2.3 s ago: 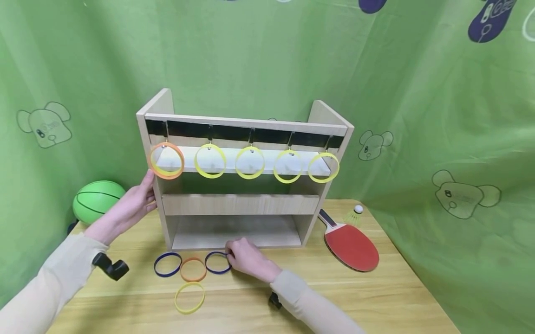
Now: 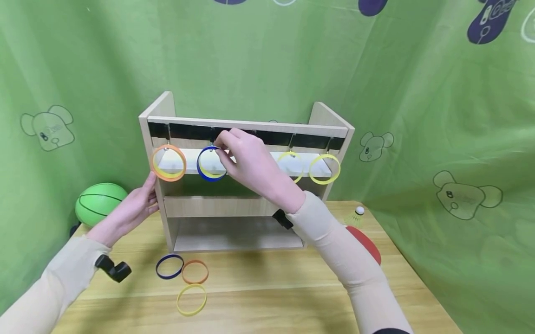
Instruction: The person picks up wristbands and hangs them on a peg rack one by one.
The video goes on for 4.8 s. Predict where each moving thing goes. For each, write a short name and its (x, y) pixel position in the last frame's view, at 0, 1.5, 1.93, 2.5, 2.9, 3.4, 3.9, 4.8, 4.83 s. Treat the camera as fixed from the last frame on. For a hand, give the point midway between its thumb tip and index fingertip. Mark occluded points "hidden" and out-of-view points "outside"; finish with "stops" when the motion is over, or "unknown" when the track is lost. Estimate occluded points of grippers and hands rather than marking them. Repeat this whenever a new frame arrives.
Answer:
yellow wristband: (191, 300) (191, 299) (198, 304) (221, 253) (242, 198) (253, 163) stops
right hand: (232, 151) (218, 288) (219, 283) (238, 238) (259, 186) (271, 150) (273, 152) (223, 259) (223, 260)

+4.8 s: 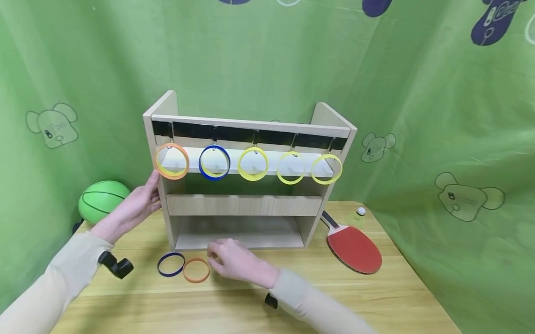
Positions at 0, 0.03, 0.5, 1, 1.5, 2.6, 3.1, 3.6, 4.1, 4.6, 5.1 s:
orange wristband: (196, 270) (196, 270) (196, 270) (197, 271) (216, 265) (290, 167) stops
right hand: (224, 257) (224, 258) (222, 263) (223, 262) (234, 248) (310, 153) (313, 152) (280, 192) (224, 248) (203, 257) (199, 257)

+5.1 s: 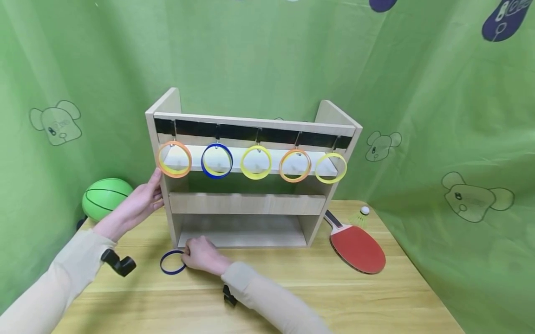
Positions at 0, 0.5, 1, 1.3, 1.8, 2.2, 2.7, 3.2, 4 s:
blue wristband: (174, 263) (181, 266) (210, 258) (233, 249) (271, 231) (304, 204) (337, 172) (332, 168) hidden
right hand: (201, 255) (206, 253) (228, 242) (251, 235) (290, 218) (325, 192) (357, 158) (355, 153) unknown

